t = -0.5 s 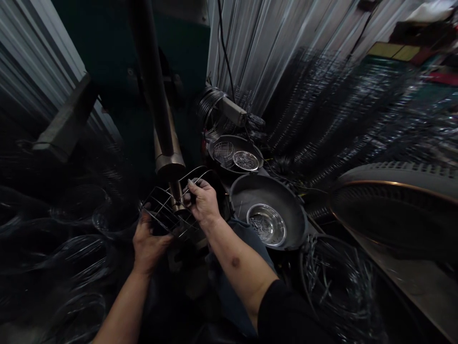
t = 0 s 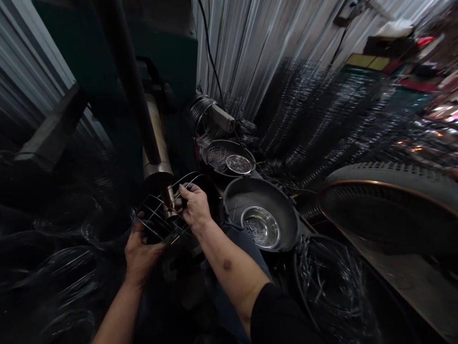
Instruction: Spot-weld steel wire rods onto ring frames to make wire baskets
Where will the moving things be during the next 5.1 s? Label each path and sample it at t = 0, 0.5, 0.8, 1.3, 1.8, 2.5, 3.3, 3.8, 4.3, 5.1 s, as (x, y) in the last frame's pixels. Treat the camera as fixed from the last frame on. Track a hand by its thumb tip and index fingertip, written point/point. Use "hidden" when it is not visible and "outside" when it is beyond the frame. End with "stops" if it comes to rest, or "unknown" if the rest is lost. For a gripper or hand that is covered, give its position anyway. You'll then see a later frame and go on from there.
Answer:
round wire basket: (169, 209) (170, 218) (176, 282) outside (182, 339) (183, 306) (193, 298) (194, 298) (194, 286) (184, 277)
right hand: (177, 183)/(184, 188) (172, 210)/(178, 211) (143, 328)/(140, 319) (211, 267)/(198, 264) (185, 223)/(181, 223) (183, 212)/(181, 212) (184, 208)/(178, 205) (183, 208)/(178, 205) (178, 211)/(174, 204) (183, 203)/(185, 202)

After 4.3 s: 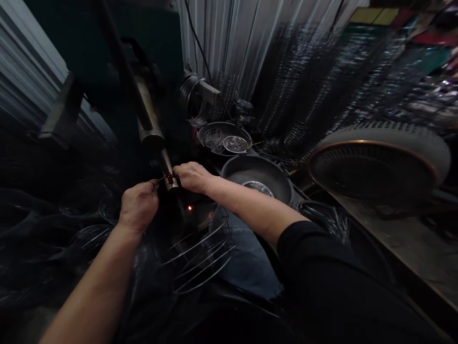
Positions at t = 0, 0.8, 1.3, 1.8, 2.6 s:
round wire basket: (195, 237) (186, 229) (186, 229) (185, 240) (191, 247)
left hand: (158, 185)/(161, 185) (157, 186)/(153, 182) (158, 186)/(153, 181) (143, 240)/(146, 234) (147, 258)/(149, 250)
right hand: (176, 181)/(173, 177) (180, 174)/(182, 174) (181, 173)/(184, 174) (200, 204)/(203, 201) (211, 227)/(214, 222)

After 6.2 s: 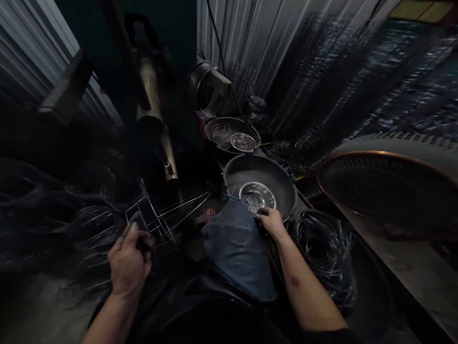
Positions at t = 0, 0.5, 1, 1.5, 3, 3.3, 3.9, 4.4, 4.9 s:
round wire basket: (159, 222) (150, 228) (159, 228) (177, 230) (154, 194) (153, 193) (150, 192) (149, 198) (166, 274)
small metal clip: (258, 213) (182, 203) (177, 207) (173, 221) (165, 175) (164, 174) (165, 172) (164, 175) hidden
left hand: (139, 222)/(143, 232) (123, 229)/(132, 229) (131, 235)/(135, 237) (172, 231)/(174, 222) (161, 183)/(160, 179) (160, 180)/(159, 179) (159, 174)/(157, 172) (156, 180)/(155, 177) (134, 215)/(136, 208)
right hand: (254, 213)/(256, 212) (181, 205)/(186, 206) (174, 208)/(182, 207) (175, 221)/(180, 218) (165, 173)/(171, 177) (164, 170)/(169, 174) (157, 199)/(161, 196) (185, 214)/(192, 211) (185, 260)/(187, 255)

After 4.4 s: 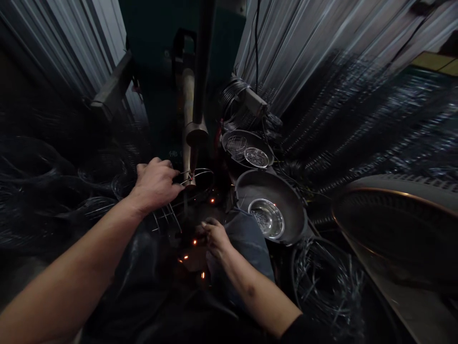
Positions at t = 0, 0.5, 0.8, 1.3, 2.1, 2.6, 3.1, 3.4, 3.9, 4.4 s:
round wire basket: (172, 201) (184, 286) (193, 265) (196, 251) (188, 247) (184, 246) (179, 236) (180, 230) (175, 215) (176, 202)
small metal clip: hidden hidden hidden hidden hidden hidden (269, 239) (221, 221) (194, 201) (193, 186)
left hand: (182, 185)/(179, 180) (156, 216)/(154, 208) (194, 270)/(191, 250) (195, 247)/(190, 238) (193, 241)/(188, 226) (187, 237)/(181, 222) (186, 231)/(182, 216) (187, 226)/(183, 212) (184, 211)/(183, 196) (185, 195)/(184, 184)
right hand: (199, 222)/(205, 219) (207, 275)/(204, 268) (199, 261)/(198, 257) (259, 213)/(261, 213) (256, 225)/(258, 224) (259, 223)/(261, 223) (269, 239)/(271, 240) (227, 224)/(228, 226) (195, 204)/(197, 206) (194, 188)/(196, 191)

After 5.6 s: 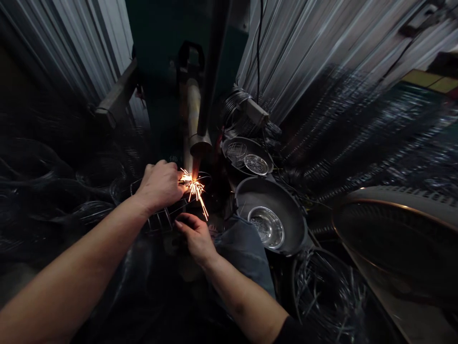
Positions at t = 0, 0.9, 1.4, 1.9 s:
round wire basket frame: hidden (64, 313) (64, 313) (59, 296)
right hand: (173, 222)/(175, 221) (199, 262)/(204, 264) (196, 271)/(198, 271) (195, 278)/(193, 278)

